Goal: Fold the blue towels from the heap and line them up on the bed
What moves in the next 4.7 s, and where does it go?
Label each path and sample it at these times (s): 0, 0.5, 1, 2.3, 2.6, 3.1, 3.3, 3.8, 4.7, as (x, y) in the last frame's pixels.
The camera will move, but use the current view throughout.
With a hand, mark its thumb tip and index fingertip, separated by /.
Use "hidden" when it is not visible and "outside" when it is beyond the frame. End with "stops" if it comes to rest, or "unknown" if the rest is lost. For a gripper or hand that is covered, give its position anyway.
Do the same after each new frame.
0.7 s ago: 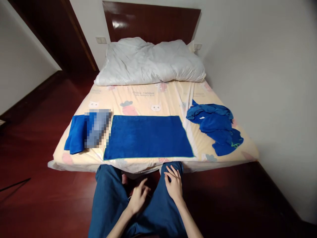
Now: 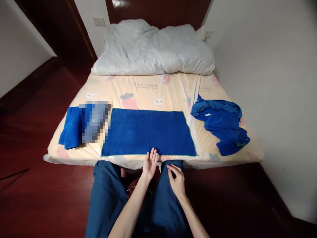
blue towel with green trim: (149, 132) (149, 132) (143, 133) (149, 128) (131, 114) (107, 82) (104, 97) (148, 185) (145, 105)
left hand: (149, 153)/(151, 148) (150, 153)/(151, 150) (150, 152)/(151, 151) (134, 150)/(134, 157) (79, 113)/(84, 123) unknown
right hand: (170, 168)/(166, 166) (152, 110)/(151, 108) (150, 109)/(150, 108) (157, 90)/(160, 90) (176, 62)/(178, 67) outside unknown

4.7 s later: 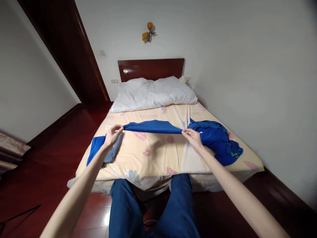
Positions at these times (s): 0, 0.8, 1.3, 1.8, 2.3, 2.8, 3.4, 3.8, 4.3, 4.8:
blue towel with green trim: (153, 128) (152, 156) (153, 158) (155, 160) (155, 162) (156, 162) (154, 152) stops
left hand: (124, 129)/(124, 130) (128, 170)/(127, 173) (132, 153)/(131, 154) (136, 143)/(137, 143) (136, 141)/(136, 142) (137, 143)/(136, 142) (136, 136)/(134, 135) (146, 141)/(144, 136) (152, 158)/(152, 151) (136, 168)/(140, 161)
right hand: (182, 133)/(182, 132) (177, 169)/(178, 170) (175, 164)/(177, 165) (168, 143)/(171, 144) (170, 140)/(169, 141) (168, 142)/(168, 141) unknown

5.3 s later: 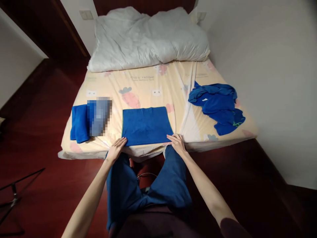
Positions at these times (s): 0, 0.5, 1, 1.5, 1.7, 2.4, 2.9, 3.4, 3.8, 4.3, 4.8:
left hand: (122, 147)/(129, 140) (120, 145)/(125, 139) (120, 144)/(124, 141) (120, 143)/(124, 140) (120, 143)/(124, 140) (121, 143)/(124, 141) (120, 142)/(122, 141) (121, 139)/(121, 142) (121, 138)/(121, 139) (123, 139)/(120, 135) (132, 143)/(132, 134)
right hand: (172, 140)/(165, 136) (176, 141)/(170, 135) (176, 143)/(170, 138) (176, 142)/(170, 136) (177, 142)/(171, 136) (176, 142)/(171, 137) (175, 139)/(172, 137) (173, 133)/(172, 134) (173, 132)/(173, 132) (174, 133)/(174, 130) (163, 139)/(160, 131)

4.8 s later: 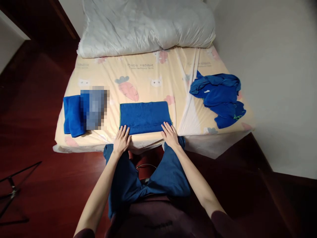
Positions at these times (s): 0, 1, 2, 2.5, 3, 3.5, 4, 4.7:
blue towel with green trim: (145, 118) (145, 124) stops
left hand: (131, 136)/(130, 127) (118, 143)/(123, 133) (118, 139)/(121, 134) (117, 137)/(119, 135) (115, 135)/(115, 136) (116, 134)/(117, 135) (127, 141)/(128, 134) (123, 137)/(129, 128)
right hand: (163, 132)/(160, 124) (173, 136)/(167, 130) (174, 136)/(170, 129) (173, 133)/(171, 131) (173, 130)/(172, 133) (172, 130)/(172, 132) (168, 136)/(166, 130) (166, 132)/(162, 124)

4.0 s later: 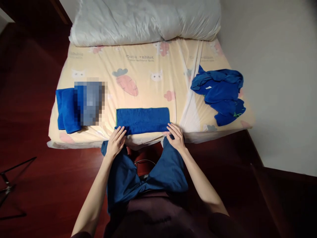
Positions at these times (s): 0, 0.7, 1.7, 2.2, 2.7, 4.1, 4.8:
blue towel with green trim: (143, 121) (143, 121) (143, 127) (143, 127) (143, 128) (143, 127) (143, 130)
left hand: (125, 138)/(127, 130) (121, 133)/(128, 124) (114, 138)/(117, 131) (113, 134)/(112, 131) (113, 134)/(111, 133) (121, 137)/(128, 127) (116, 138)/(119, 130)
right hand: (168, 133)/(166, 127) (166, 129)/(162, 121) (171, 133)/(168, 128) (172, 129)/(172, 128) (171, 129)/(174, 128) (168, 133)/(162, 126) (170, 133)/(167, 126)

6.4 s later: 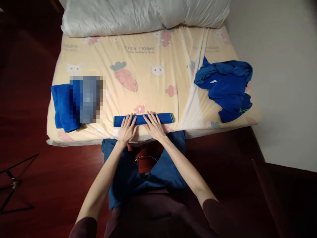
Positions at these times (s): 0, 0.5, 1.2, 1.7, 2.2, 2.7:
blue towel with green trim: (143, 120) (142, 120) (144, 121) (97, 109) (3, 121) (52, 111)
left hand: (138, 126)/(137, 116) (123, 131)/(121, 126) (117, 118)/(116, 122) (46, 103)/(50, 95) outside (14, 98)/outside
right hand: (146, 125)/(144, 115) (164, 119)/(160, 113) (166, 123)/(162, 118) (127, 126)/(125, 119) unknown

